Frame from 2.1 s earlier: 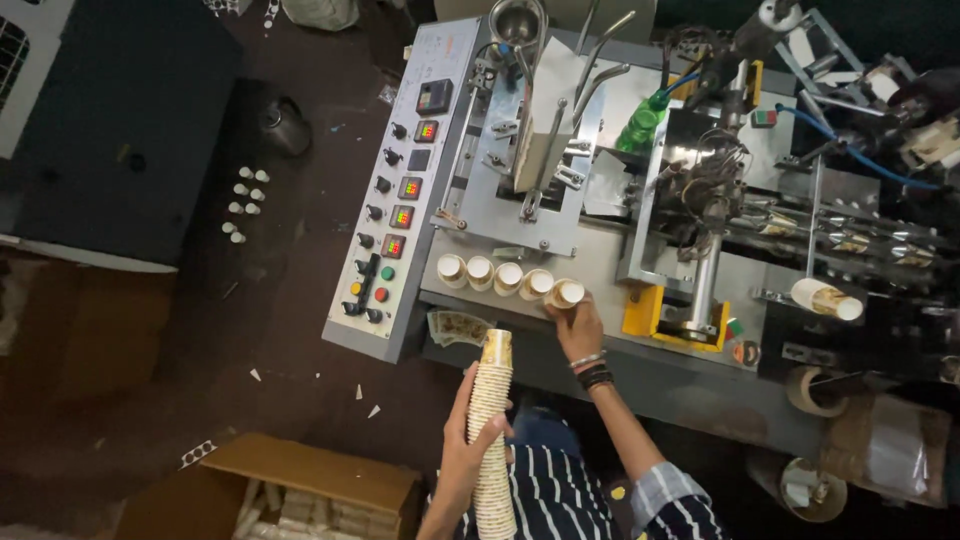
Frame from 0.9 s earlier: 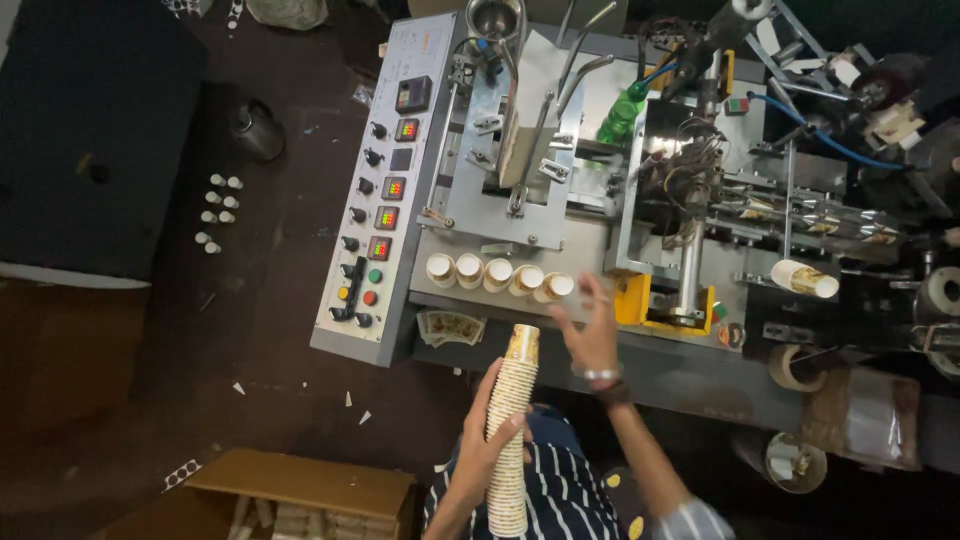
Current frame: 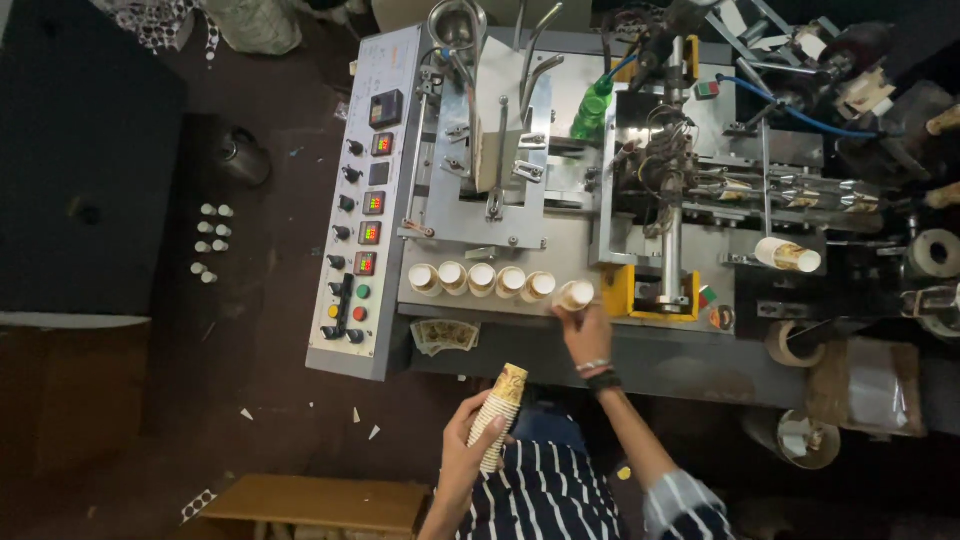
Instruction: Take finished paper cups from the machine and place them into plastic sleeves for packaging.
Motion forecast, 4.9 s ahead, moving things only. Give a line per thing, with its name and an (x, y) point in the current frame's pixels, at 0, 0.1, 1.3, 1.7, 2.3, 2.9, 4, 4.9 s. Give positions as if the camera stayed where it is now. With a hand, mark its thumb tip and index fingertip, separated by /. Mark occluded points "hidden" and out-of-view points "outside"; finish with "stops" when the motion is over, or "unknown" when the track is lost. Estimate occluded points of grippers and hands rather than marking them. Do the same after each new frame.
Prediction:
stack of paper cups: (497, 417) (495, 416) (594, 310) (577, 301) stops
stack of paper cups: (574, 297) (571, 297) (555, 295) stops
few nested paper cups: (790, 256) (790, 256) (790, 256) (790, 256) (771, 265) (572, 306) hidden hidden
left hand: (504, 417)/(497, 393) (500, 417)/(493, 395) (505, 387)/(527, 377) (479, 402)/(496, 394) (513, 403)/(527, 395) (525, 419)/(538, 409) (513, 405)/(513, 406) (532, 434)/(531, 429)
right hand: (562, 307)/(583, 299) (555, 305)/(577, 297) (576, 317)/(607, 297) (598, 340)/(621, 316) (788, 275)/(827, 258) (601, 326)/(611, 310) (829, 393)/(834, 400) (841, 392)/(844, 403)

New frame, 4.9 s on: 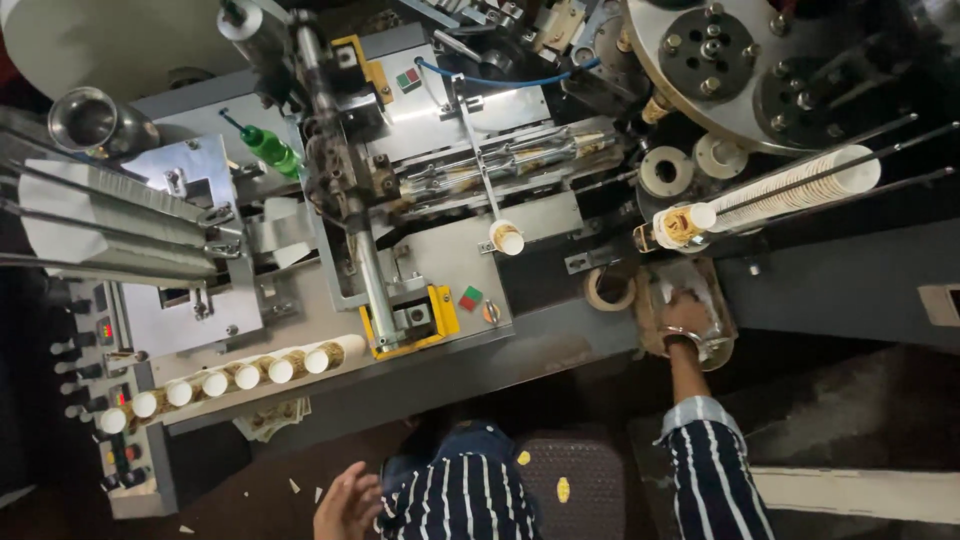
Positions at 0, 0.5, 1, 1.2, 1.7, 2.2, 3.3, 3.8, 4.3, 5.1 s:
bunch of clear plastic sleeves: (684, 291) (681, 294) (688, 286) (685, 289) (742, 318) (560, 358) (332, 517) (403, 454) (378, 425) (264, 478)
clear plastic sleeve: hidden hidden hidden hidden hidden (660, 331) (660, 331) (649, 342) (539, 358) (362, 473)
left hand: (349, 477)/(361, 465) (357, 460)/(368, 452) (373, 442)/(384, 433) (375, 438)/(384, 429) (380, 424)/(391, 415) (488, 390)/(473, 352) (358, 530)/(369, 483) (421, 469)/(416, 447) (411, 422)/(432, 414) (314, 478)/(317, 456)
right hand: (671, 294)/(680, 302) (706, 296)/(715, 296) (715, 293)/(715, 302) (716, 298)/(719, 303) (742, 342)/(743, 341) (596, 353)/(591, 350) (366, 479)/(344, 477) (651, 329)/(666, 348) (549, 377)/(547, 374) (366, 539)/(378, 522)

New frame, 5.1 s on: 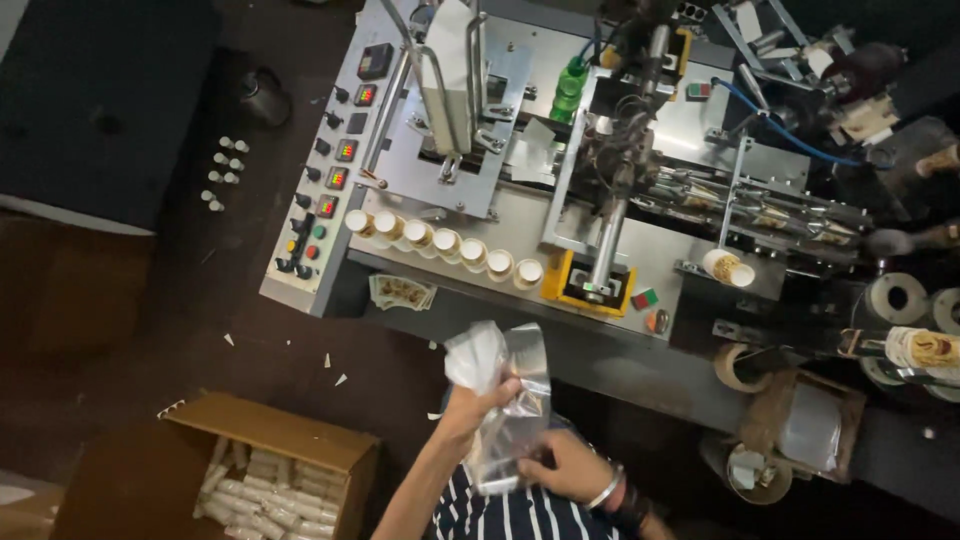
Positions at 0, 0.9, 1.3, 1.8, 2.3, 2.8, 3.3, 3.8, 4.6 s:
stack of paper cups: (526, 274) (526, 274) (526, 274) (526, 274) (526, 274) (526, 274) (526, 274) (526, 274) (516, 292)
bunch of clear plastic sleeves: (477, 364) (448, 358) (438, 346) (459, 340) (447, 330) (440, 326) (451, 335) (473, 351) (471, 296)
clear plastic sleeve: (519, 408) (509, 377) (507, 370) (509, 366) (509, 374) (499, 381) (500, 377) (497, 402) (522, 318)
left hand: (514, 390)/(512, 374) (480, 398)/(491, 369) (469, 386)/(481, 352) (486, 364)/(500, 347) (481, 353)/(488, 338) (474, 341)/(475, 337) (485, 350)/(491, 340) (491, 381)/(501, 369) (497, 292)/(491, 287)
right hand: (523, 464)/(528, 456) (511, 359)/(507, 356) (529, 338)/(520, 332) (517, 339)/(500, 330) (522, 350)/(510, 336) (529, 351)/(519, 343) (501, 346)/(496, 324) (502, 379)/(499, 382) (517, 285)/(523, 273)

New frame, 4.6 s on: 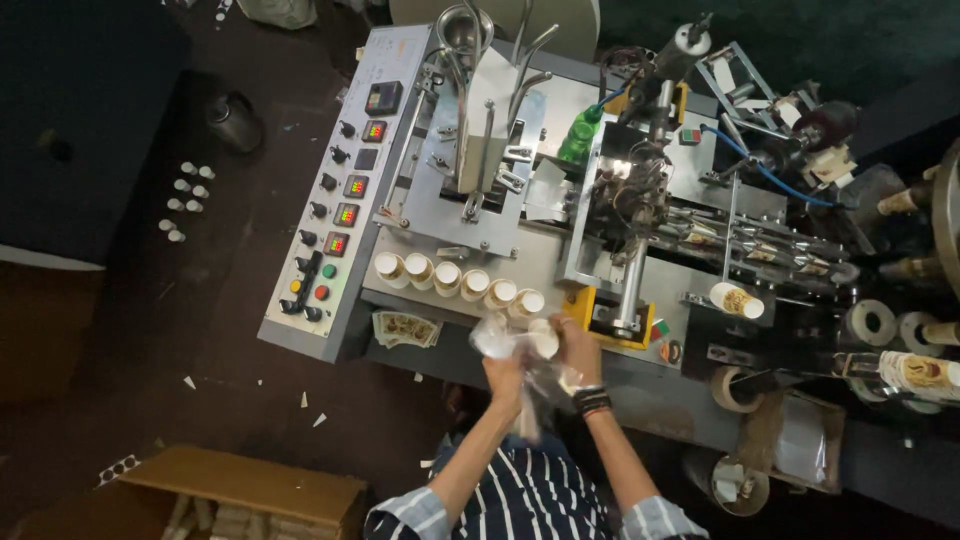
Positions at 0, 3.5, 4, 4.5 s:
bunch of clear plastic sleeves: (497, 343) hidden hidden (458, 430)

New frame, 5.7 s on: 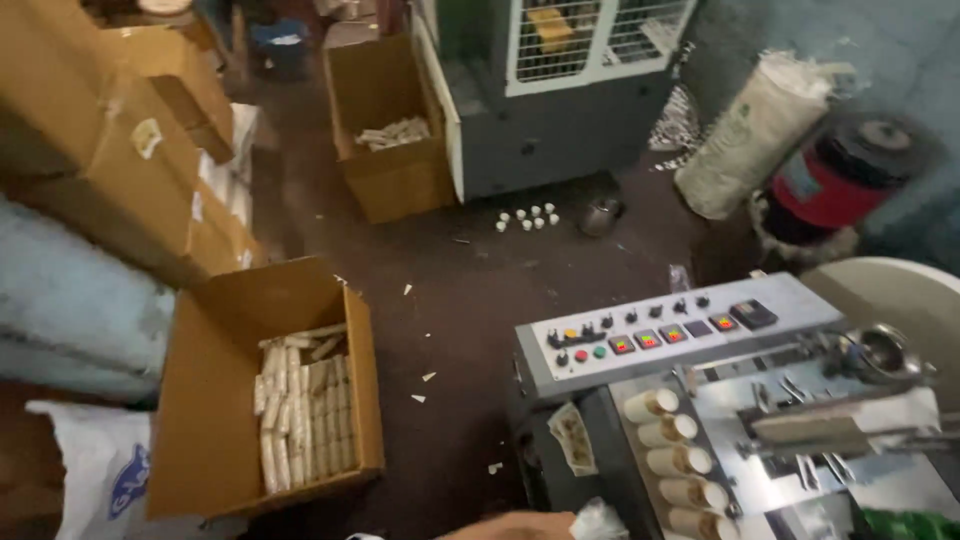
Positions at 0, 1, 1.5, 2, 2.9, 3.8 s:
stack of paper cups: (702, 525) (702, 525) (702, 525) (702, 525) (702, 525) outside
bunch of clear plastic sleeves: (597, 522) (590, 517) (586, 515) (602, 524) outside outside

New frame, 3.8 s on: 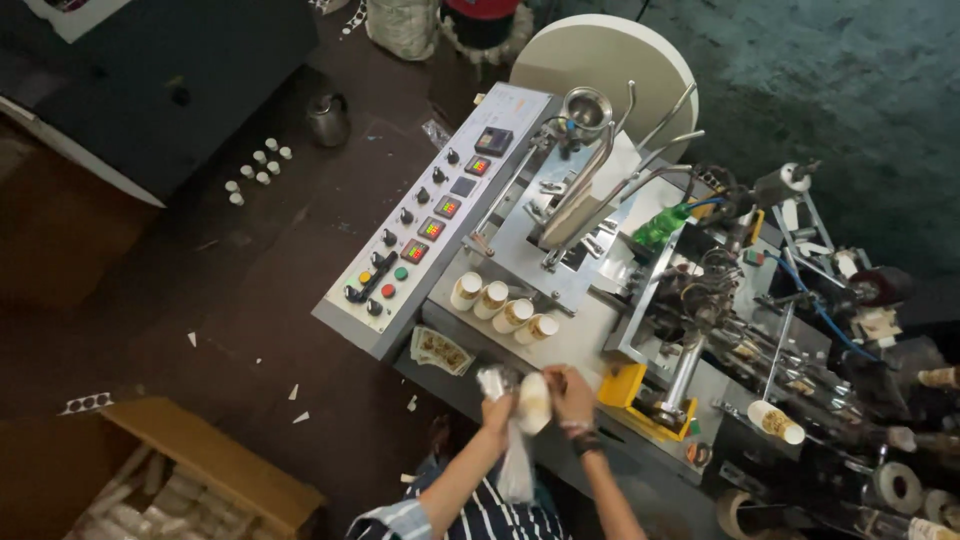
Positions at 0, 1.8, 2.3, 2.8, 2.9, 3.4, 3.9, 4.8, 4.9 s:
stack of paper cups: (537, 328) (537, 328) (537, 328) (537, 328) (537, 328) (537, 328) (489, 402) (414, 534) outside
bunch of clear plastic sleeves: (504, 420) (464, 456) (495, 434) (477, 442) (493, 466) (486, 419) (484, 452) (401, 476) (372, 493)
left hand: (520, 387)/(518, 384) (476, 461)/(477, 474) (532, 459)/(535, 440) (502, 442)/(498, 443) (506, 474)/(510, 461) (510, 372)/(510, 370) (494, 377)/(497, 378) (421, 486)/(431, 465) (405, 500)/(401, 497)
right hand: (546, 379)/(548, 371) (522, 445)/(519, 448) (533, 437)/(520, 431) (534, 452)/(528, 467) (514, 475)/(512, 483) (559, 348)/(559, 346) (519, 379)/(517, 379) (441, 457)/(439, 441) (444, 445)/(449, 416)

